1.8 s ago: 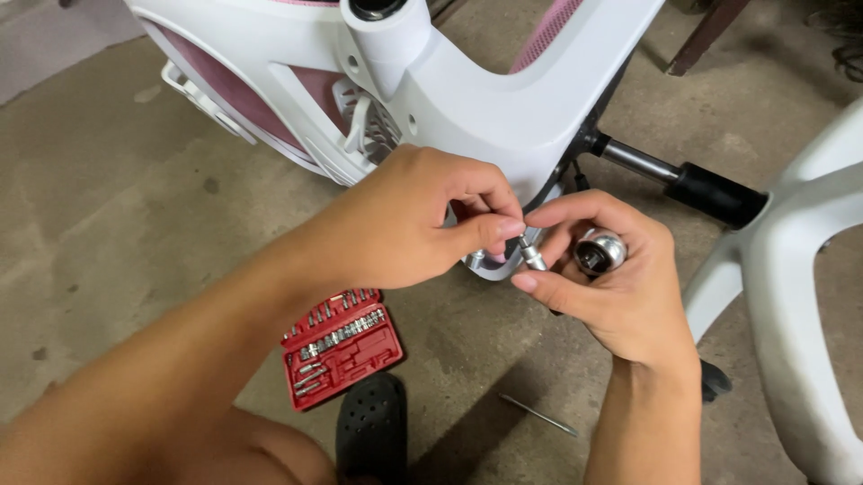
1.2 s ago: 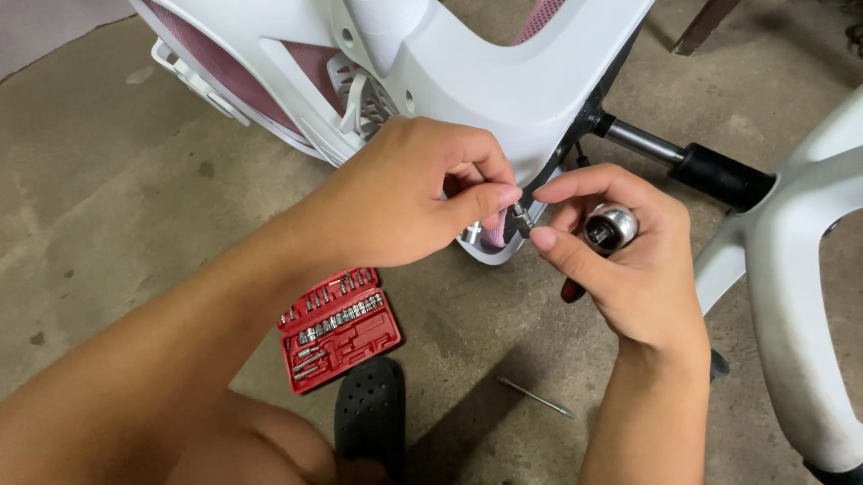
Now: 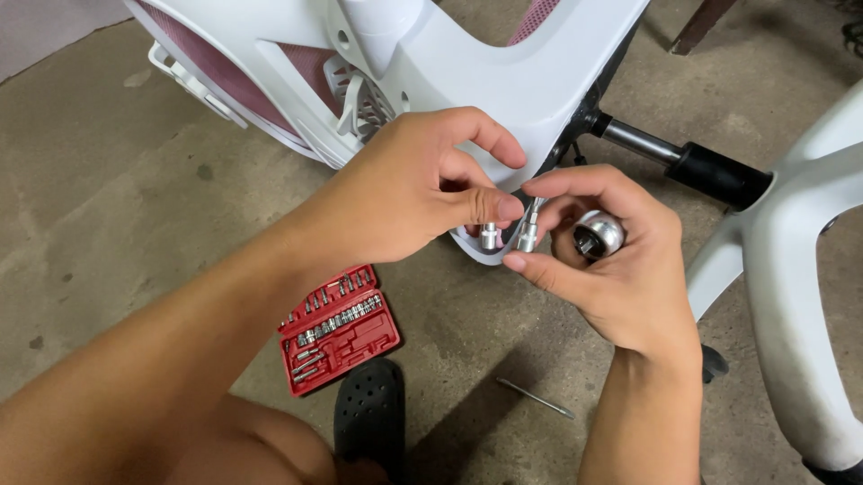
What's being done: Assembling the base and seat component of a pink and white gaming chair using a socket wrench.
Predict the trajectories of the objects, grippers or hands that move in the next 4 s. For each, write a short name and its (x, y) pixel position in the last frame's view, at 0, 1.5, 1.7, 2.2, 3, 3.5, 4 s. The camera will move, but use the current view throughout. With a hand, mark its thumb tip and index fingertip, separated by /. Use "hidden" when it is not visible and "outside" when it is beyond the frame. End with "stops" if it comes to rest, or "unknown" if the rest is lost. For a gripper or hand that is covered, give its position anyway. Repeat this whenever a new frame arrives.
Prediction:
ratchet wrench with red and black handle: (595, 241) (603, 252) (615, 249) (638, 267) (651, 286) (652, 276) (641, 267)
chrome bit socket: (530, 226) (536, 232) (545, 228) (607, 213) hidden hidden hidden
chrome bit socket: (488, 233) (522, 226) (530, 217) (550, 261) (555, 259) (558, 259) (547, 249)
left hand: (519, 209)/(516, 166) (524, 237)/(514, 245) (524, 241)/(512, 243) (545, 279)/(540, 249) (548, 287)/(547, 251) (560, 290)/(537, 258) (553, 273)/(523, 248)
right hand: (511, 261)/(535, 190) (517, 260)/(535, 188) (528, 259)/(549, 187) (601, 234)/(595, 191) (579, 292)/(599, 263) (599, 271)/(612, 241) (589, 245)/(589, 235)

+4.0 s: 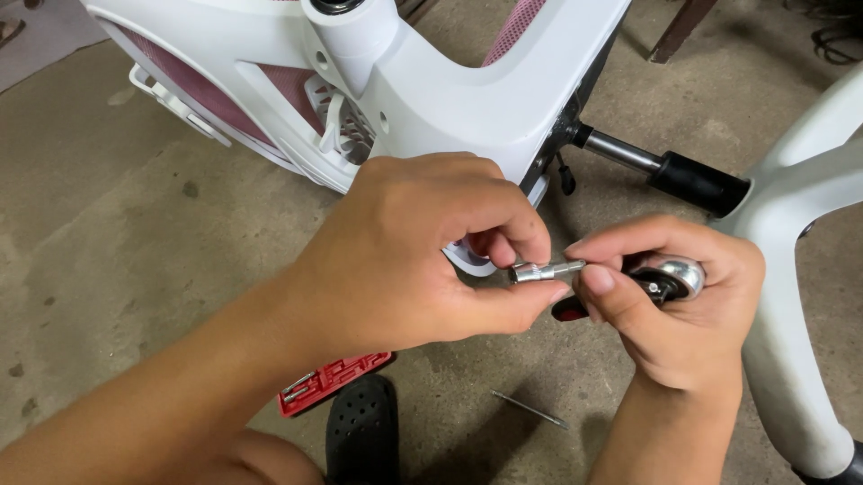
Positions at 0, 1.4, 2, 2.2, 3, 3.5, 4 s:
ratchet wrench with red and black handle: (639, 288) (620, 280) (623, 281) (620, 279) (621, 272) (615, 258) (581, 266)
chrome bit socket: (546, 271) (536, 255) (540, 252) (543, 249) (526, 207) (488, 194) (514, 214)
left hand: (552, 296)/(523, 272) (537, 269)/(512, 246) (542, 263)/(517, 241) (552, 266)/(530, 234) (524, 227)/(504, 215) (489, 205)/(499, 186) (508, 224)/(512, 210)
right hand: (588, 266)/(587, 256) (576, 253)/(577, 245) (581, 254)/(583, 246) (581, 245)/(581, 245) (588, 234)/(582, 205) (597, 226)/(593, 202) (539, 239)/(540, 228)

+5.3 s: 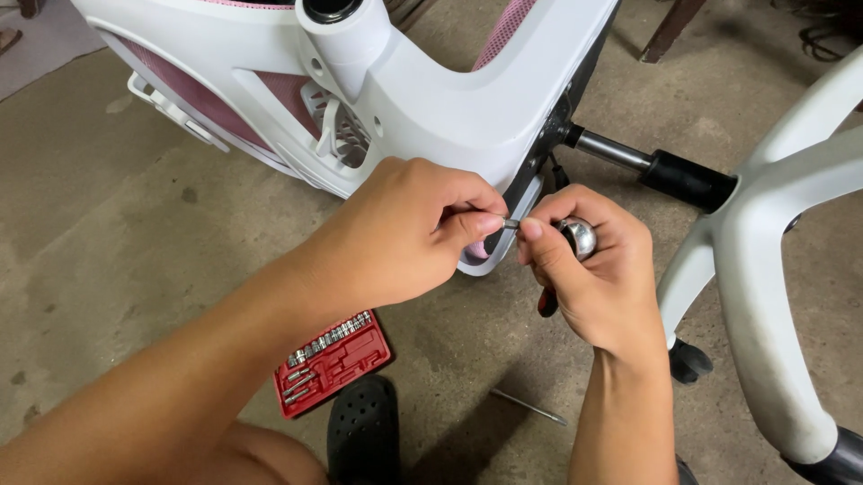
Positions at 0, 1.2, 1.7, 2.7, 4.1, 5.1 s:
ratchet wrench with red and black handle: (570, 251) (580, 255) (568, 257) (559, 248) (334, 333) (325, 296)
chrome bit socket: hidden hidden (553, 222) (523, 240) (323, 337) (310, 307)
chrome bit socket: (503, 222) (510, 219) (504, 207) (491, 229) (251, 326) (256, 325)
left hand: (492, 217)/(500, 216) (505, 216)/(502, 212) (499, 210)/(496, 205) (506, 247)/(502, 233) (273, 342)/(275, 322) (280, 338)/(276, 323)
right hand: (528, 222)/(531, 236) (535, 231)/(536, 237) (547, 247)/(540, 209) (495, 277)/(525, 210) (329, 351)/(330, 329) (313, 315)/(312, 298)

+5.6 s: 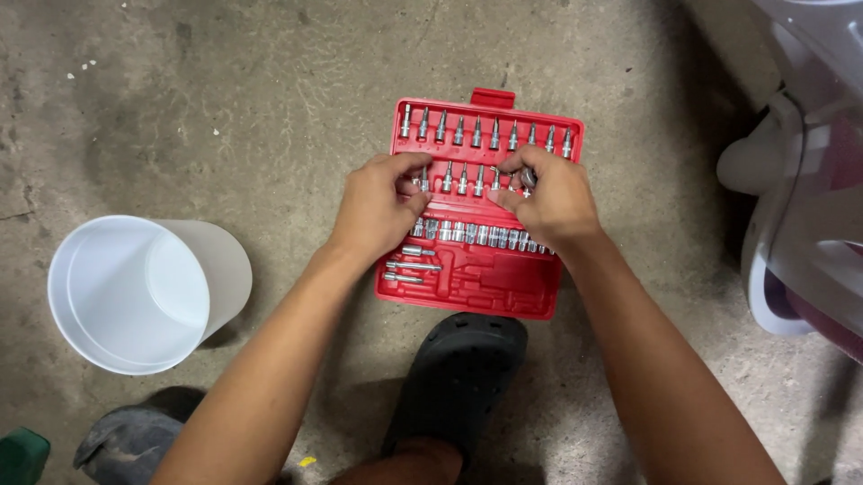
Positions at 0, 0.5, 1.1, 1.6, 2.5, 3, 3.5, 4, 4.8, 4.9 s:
ratchet wrench with red and black handle: (527, 178) (554, 213) (590, 260) (620, 380) (606, 383) (601, 381) (595, 374) stops
chrome bit socket: (425, 181) (434, 180) (429, 186) (453, 185) stops
left hand: (424, 195)/(425, 156) (433, 189)/(437, 158) (429, 188)/(434, 168) (430, 207)/(425, 175) (413, 273)/(409, 258) (423, 256)/(406, 245) (422, 257)/(396, 256) (400, 254)/(387, 231) (414, 263)/(408, 247) (412, 261)/(405, 241)
right hand: (492, 198)/(505, 174) (492, 200)/(509, 175) (558, 240)/(583, 242) (635, 340)/(620, 317) (599, 342)/(600, 323) (596, 339)/(591, 323) (591, 339)/(590, 325) (596, 336)/(592, 322) stops

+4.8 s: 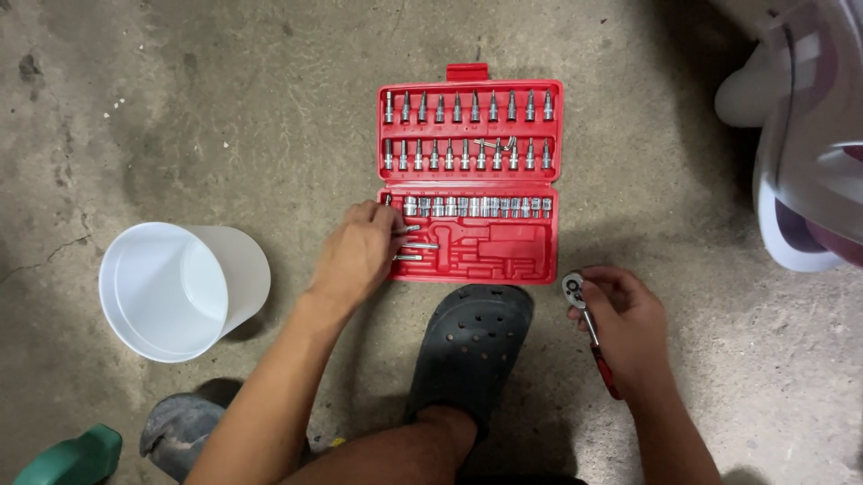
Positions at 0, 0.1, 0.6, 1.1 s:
short chrome socket extension: (405, 229) (402, 230) (394, 227) (373, 208)
left hand: (399, 239)/(392, 224) (398, 237)/(389, 220) (386, 234)/(379, 223) (378, 212)/(374, 190)

